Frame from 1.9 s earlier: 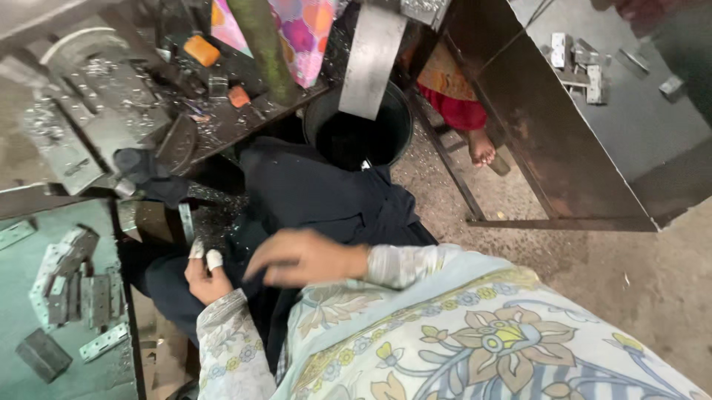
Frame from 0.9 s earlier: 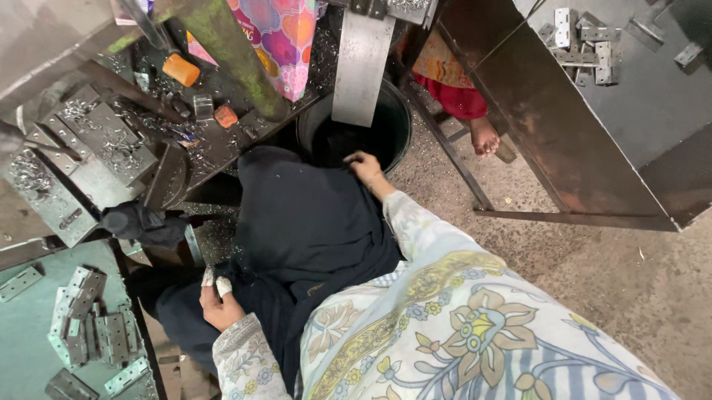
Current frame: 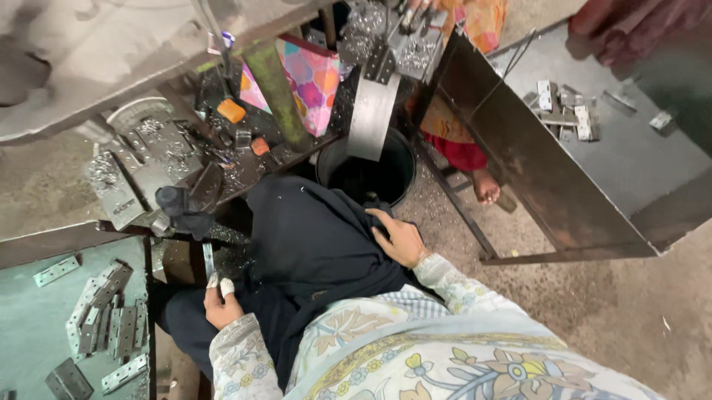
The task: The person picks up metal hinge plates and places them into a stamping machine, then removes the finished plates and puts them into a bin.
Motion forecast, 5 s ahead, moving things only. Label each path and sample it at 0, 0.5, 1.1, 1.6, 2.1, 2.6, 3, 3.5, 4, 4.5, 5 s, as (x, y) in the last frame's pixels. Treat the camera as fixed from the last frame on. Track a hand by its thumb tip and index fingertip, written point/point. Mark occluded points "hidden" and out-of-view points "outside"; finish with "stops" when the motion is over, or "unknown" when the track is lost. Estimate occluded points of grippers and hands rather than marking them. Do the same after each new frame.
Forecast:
cloth-wrapped machine lever: (184, 211) (184, 211) (184, 211) (184, 211) (184, 211) (184, 211) (184, 211) (184, 211) (163, 206) (214, 201) (240, 214)
metal hinge plate: hidden hidden hidden hidden hidden hidden hidden hidden (125, 310) (101, 312) (161, 165)
left hand: (227, 282)/(215, 278) (219, 287)/(206, 285) (214, 283)/(200, 278) (214, 273)/(197, 268) (204, 273)/(186, 266) (219, 270)/(198, 264) (228, 268)/(208, 260) (154, 293)/(136, 292) (137, 306)/(120, 321) (108, 310)/(88, 316) (173, 207)/(168, 190)
right hand: (375, 230)/(371, 211) (398, 225)/(393, 222) (427, 226)/(421, 220) (436, 217)/(432, 213) (443, 215)/(440, 212) (440, 196)/(438, 195) (440, 172)/(437, 172) (393, 126)/(389, 124) (141, 204)/(122, 195) (198, 218)/(184, 196) (238, 239)/(223, 210)

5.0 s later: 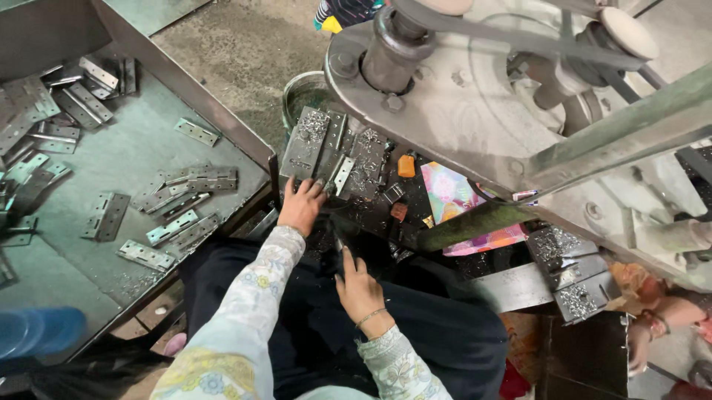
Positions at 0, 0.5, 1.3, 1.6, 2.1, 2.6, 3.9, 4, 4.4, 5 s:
cloth-wrapped machine lever: (346, 253) (346, 256) (348, 266) (340, 278) (330, 259) (340, 268) (340, 271) (338, 279) (345, 264) (341, 279)
metal hinge plate: (343, 173) (337, 171) (331, 158) (329, 156) (317, 153) (326, 152) (327, 152) stops
left hand: (316, 205)/(327, 191) (324, 196)/(323, 191) (327, 189)/(323, 189) (324, 186)/(321, 187) (311, 182)/(307, 184) (322, 183)/(318, 181) (323, 188)/(321, 188) (323, 187)/(321, 188) (325, 189)/(323, 188) (324, 184)/(323, 182)
right hand: (336, 278)/(348, 247) (336, 279)/(351, 243) (338, 292)/(352, 256) (331, 298)/(347, 269) (329, 285)/(344, 250) (332, 290)/(347, 254) (332, 296)/(346, 261) (330, 299)/(345, 266) (338, 291)/(352, 257) (334, 300)/(350, 263)

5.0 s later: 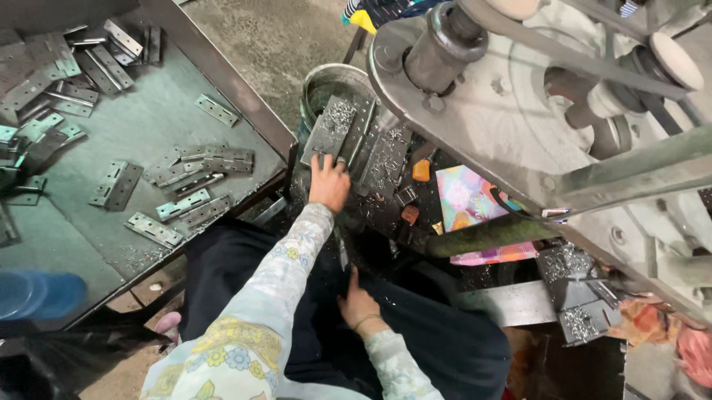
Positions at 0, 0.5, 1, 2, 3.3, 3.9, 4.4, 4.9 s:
cloth-wrapped machine lever: (347, 276) (340, 275) (349, 270) (341, 283) (359, 257) (357, 261) (354, 261) (342, 275)
metal hinge plate: (355, 148) (352, 137) (356, 140) (358, 129) (342, 189) (351, 171) (346, 157) (348, 156)
left hand: (343, 179)/(341, 176) (340, 172)/(340, 167) (344, 170)/(343, 165) (350, 158)/(347, 153) (335, 203)/(335, 191) (332, 180)/(324, 160) (342, 182)/(341, 175) (341, 186)/(339, 179)
right hand: (339, 296)/(359, 261) (332, 298)/(352, 267) (339, 293)/(356, 259) (332, 300)/(351, 270) (357, 265)/(369, 243) (365, 192)/(366, 178) (346, 267)/(362, 246) (331, 284)/(351, 261)

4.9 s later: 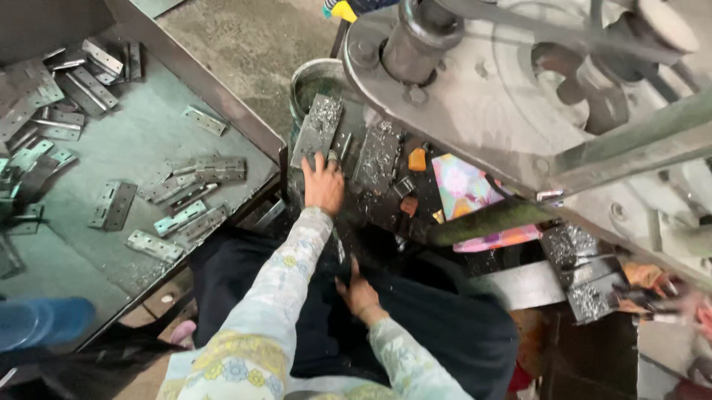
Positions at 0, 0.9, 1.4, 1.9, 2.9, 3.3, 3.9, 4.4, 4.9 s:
cloth-wrapped machine lever: (346, 269) (346, 266) (348, 259) (342, 265) (354, 251) (356, 245) (355, 250) (356, 252) (349, 252)
metal hinge plate: (342, 149) (345, 135) (345, 132) (348, 123) stops
metal hinge plate: (155, 247) (155, 247) (155, 247) (155, 247) (155, 247) (134, 238) (124, 235) (128, 229) (322, 172)
left hand: (336, 180)/(334, 173) (340, 165)/(337, 163) (339, 160)/(336, 159) (341, 157)/(338, 151) (296, 185)/(287, 172) (183, 235)/(161, 225) (150, 238)/(121, 229) (137, 233)/(110, 227) (311, 175)/(312, 157)
right hand: (335, 279)/(354, 254) (335, 272)/(353, 257) (338, 272)/(354, 259) (332, 273)/(349, 260) (345, 265)/(359, 253) (346, 257)/(362, 246) (346, 259)/(360, 251) (347, 262)/(361, 252) (342, 264)/(357, 252)

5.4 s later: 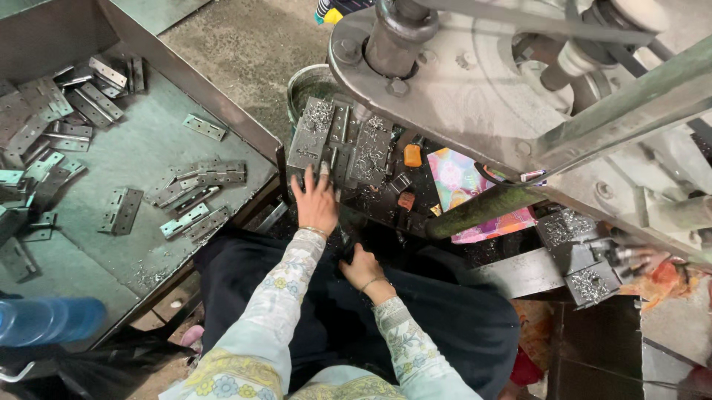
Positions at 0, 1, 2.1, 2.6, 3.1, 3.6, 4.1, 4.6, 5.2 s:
cloth-wrapped machine lever: (349, 252) (343, 262) (343, 246) (352, 220) stops
metal hinge plate: (332, 167) (337, 140) (342, 144) (337, 153) (333, 161) (335, 161) (338, 162) (341, 164) (339, 155)
left hand: (337, 191)/(329, 182) (333, 174)/(331, 171) (331, 173)/(328, 170) (325, 178)/(321, 170) (315, 185)/(316, 175) (305, 192)/(311, 177) (310, 196)/(313, 182) (318, 192)/(320, 182) (330, 182)/(329, 177)
right hand: (340, 263)/(356, 252) (334, 269)/(348, 258) (338, 260)/(354, 248) (424, 291)/(429, 257) outside outside outside outside (342, 237)/(357, 201)

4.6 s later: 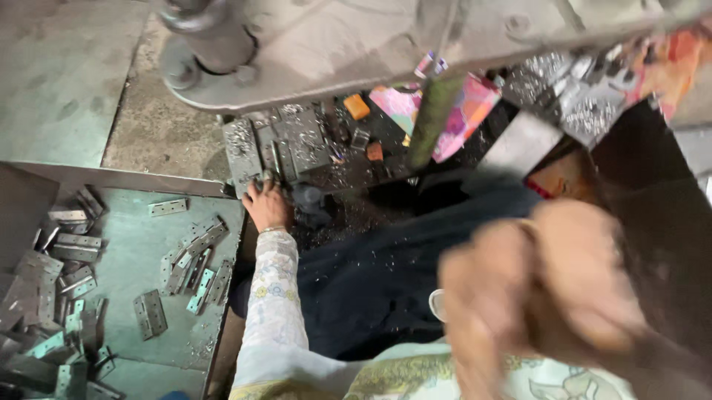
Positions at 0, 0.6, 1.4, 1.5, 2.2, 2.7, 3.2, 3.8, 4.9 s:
cloth-wrapped machine lever: (311, 204) (303, 204) (359, 259) (357, 257) (356, 252) (355, 253) (358, 255) (346, 241) (339, 227)
metal hinge plate: (275, 160) (277, 153) (274, 146) (273, 143) (272, 132) (265, 125) (273, 129) (279, 171) (280, 163)
left hand: (281, 194)/(278, 184) (285, 179)/(283, 175) (282, 175)/(280, 171) (282, 173)/(278, 171) (283, 162)/(281, 160) (280, 157)/(279, 151) (284, 161)/(282, 157) (286, 197)/(283, 190) (275, 188)/(264, 173)
right hand: (538, 310)/(510, 272) (297, 227)/(290, 189) (360, 279)/(363, 248) (358, 278)/(361, 245) (359, 273)/(363, 243) (359, 275)/(363, 243) (359, 274)/(363, 242) (351, 264)/(352, 231) (307, 179)/(294, 164)

